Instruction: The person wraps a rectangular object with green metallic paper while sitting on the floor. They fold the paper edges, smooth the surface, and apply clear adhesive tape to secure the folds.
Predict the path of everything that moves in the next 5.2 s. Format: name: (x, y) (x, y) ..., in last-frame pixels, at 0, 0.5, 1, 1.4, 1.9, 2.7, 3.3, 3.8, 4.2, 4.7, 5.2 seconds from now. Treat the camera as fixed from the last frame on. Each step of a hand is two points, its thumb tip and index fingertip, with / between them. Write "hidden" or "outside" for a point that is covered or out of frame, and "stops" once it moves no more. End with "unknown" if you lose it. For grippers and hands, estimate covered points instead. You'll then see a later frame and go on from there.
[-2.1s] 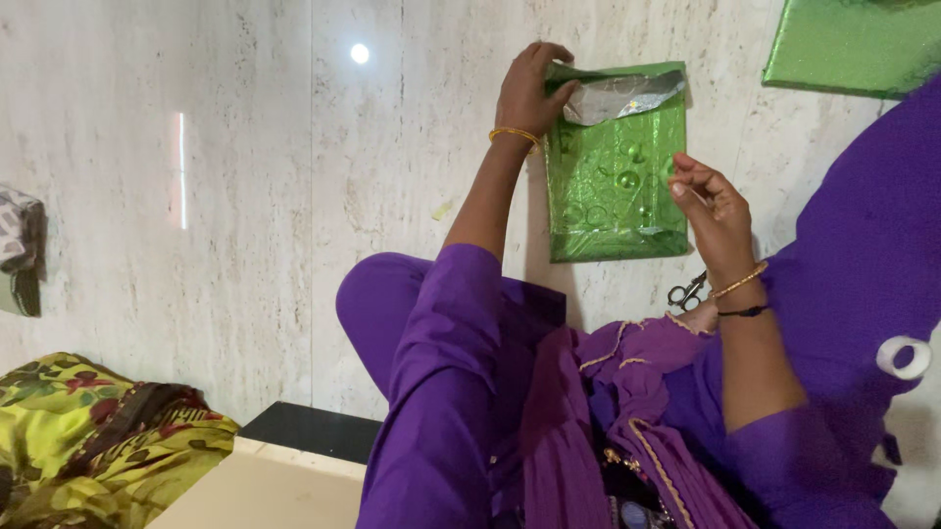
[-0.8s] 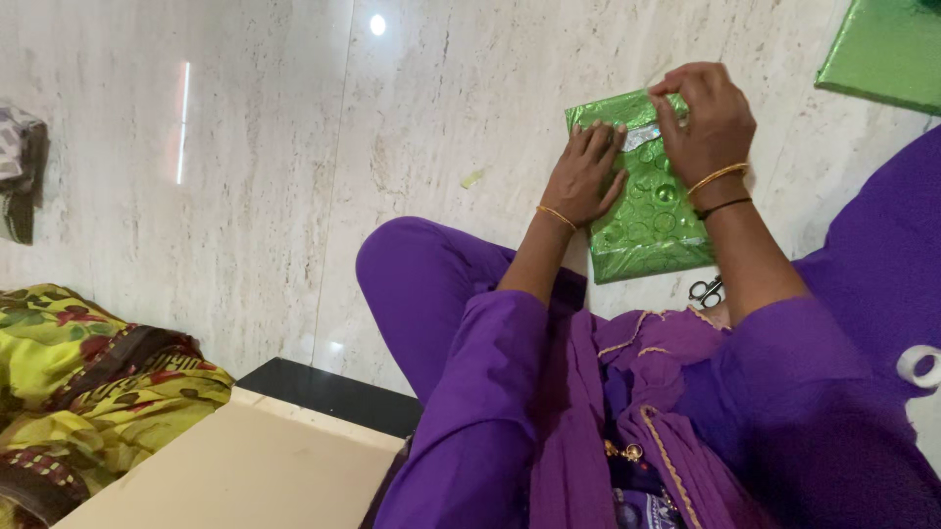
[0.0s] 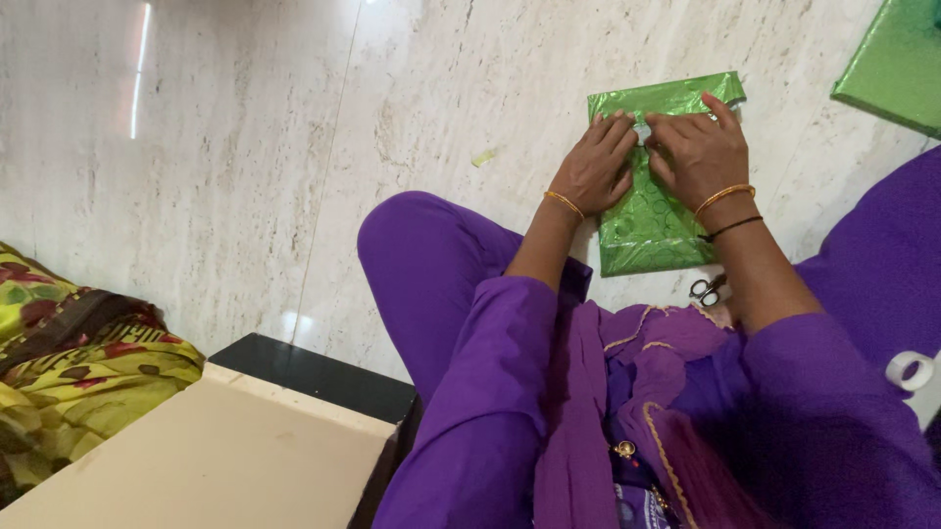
strip of clear adhesive tape: hidden hidden hidden (649, 168) (659, 159) (646, 176) (640, 191) (716, 164) (709, 173) (675, 133) (667, 127)
left hand: (627, 173)/(635, 129) (637, 154)/(638, 111) (634, 152)/(638, 109) (629, 149)/(637, 120) (617, 164)/(636, 133) (615, 198)/(636, 134) (612, 202)/(637, 135) (628, 206)/(642, 133) (665, 177)/(654, 124) (651, 173)/(654, 132) (658, 176)/(655, 130)
right hand: (654, 152)/(656, 142) (660, 167)/(649, 153) (674, 203)/(654, 158) (677, 212)/(654, 173) (674, 197)/(662, 162) (649, 181)/(658, 176) (644, 197)/(650, 189) (725, 170)/(728, 166) (717, 176)/(737, 169) (682, 140)/(694, 117) (671, 134)/(686, 104)

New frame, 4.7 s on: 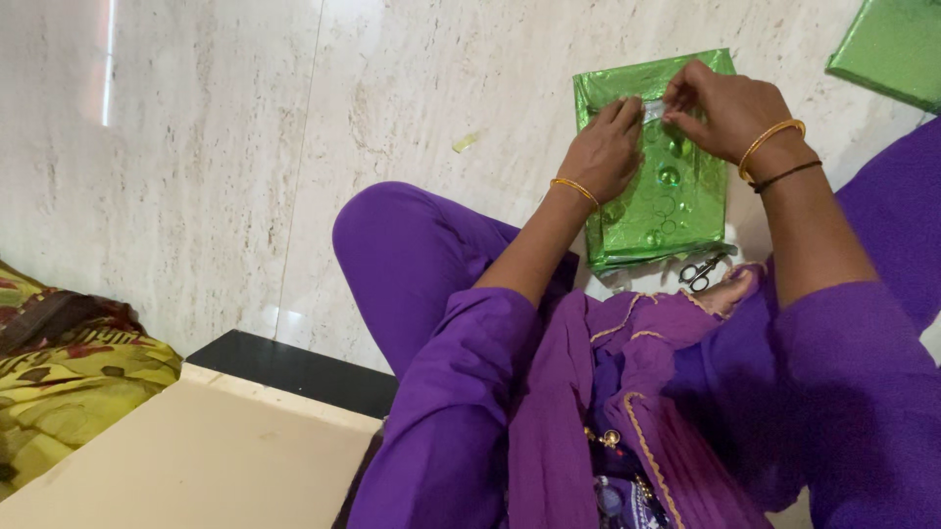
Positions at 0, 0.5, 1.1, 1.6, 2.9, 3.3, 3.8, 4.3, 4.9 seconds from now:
strip of clear adhesive tape: (660, 112) (653, 105) (660, 92) (658, 93) (653, 118) (653, 117) hidden hidden hidden
left hand: (637, 155)/(639, 112) (643, 158)/(640, 109) (632, 152)/(660, 91) (628, 150)/(650, 118) (646, 118)/(658, 74) (647, 95)/(664, 72) (633, 109)/(664, 81) (635, 133)/(650, 87) (642, 118)/(647, 75)
right hand: (667, 120)/(680, 94) (657, 113)/(672, 81) (666, 98)/(666, 71) (672, 99)/(677, 66) (656, 148)/(679, 121) (670, 187)/(650, 152) (708, 228)/(690, 198) (676, 190)/(677, 142) (640, 227)/(646, 178)

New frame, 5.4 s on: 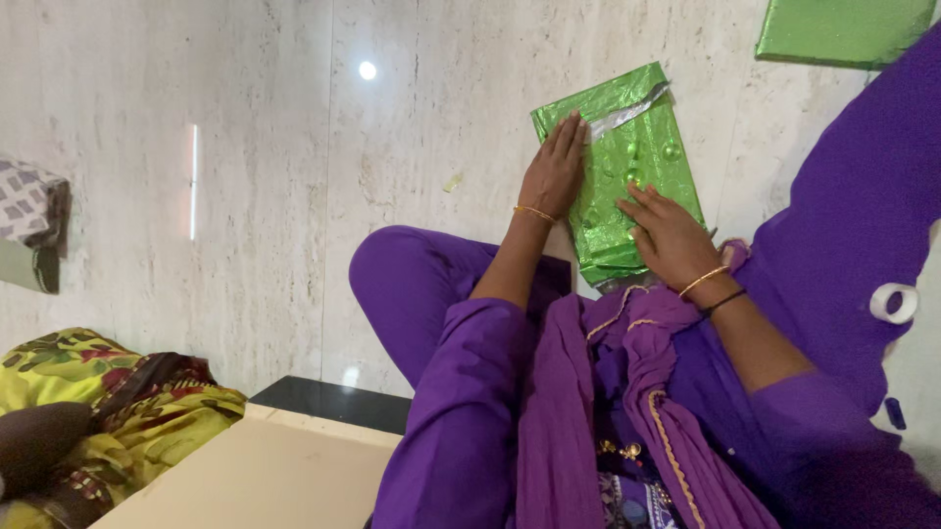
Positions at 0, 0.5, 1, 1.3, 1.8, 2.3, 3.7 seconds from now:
green foil-wrapped package: (622, 173) (625, 185) (612, 175) (608, 176) (613, 179) (616, 180) (609, 148)
left hand: (577, 160)/(581, 121) (569, 149)/(575, 120) (569, 157)/(557, 123) (578, 169)/(552, 130) (584, 171)/(557, 134) (586, 176)/(558, 138) (583, 257)/(608, 221)
right hand: (635, 231)/(622, 197) (644, 211)/(634, 186) (613, 167)/(596, 141) (597, 142)/(567, 118) (618, 119)/(597, 88) (644, 132)/(638, 94) (699, 233)/(665, 199)

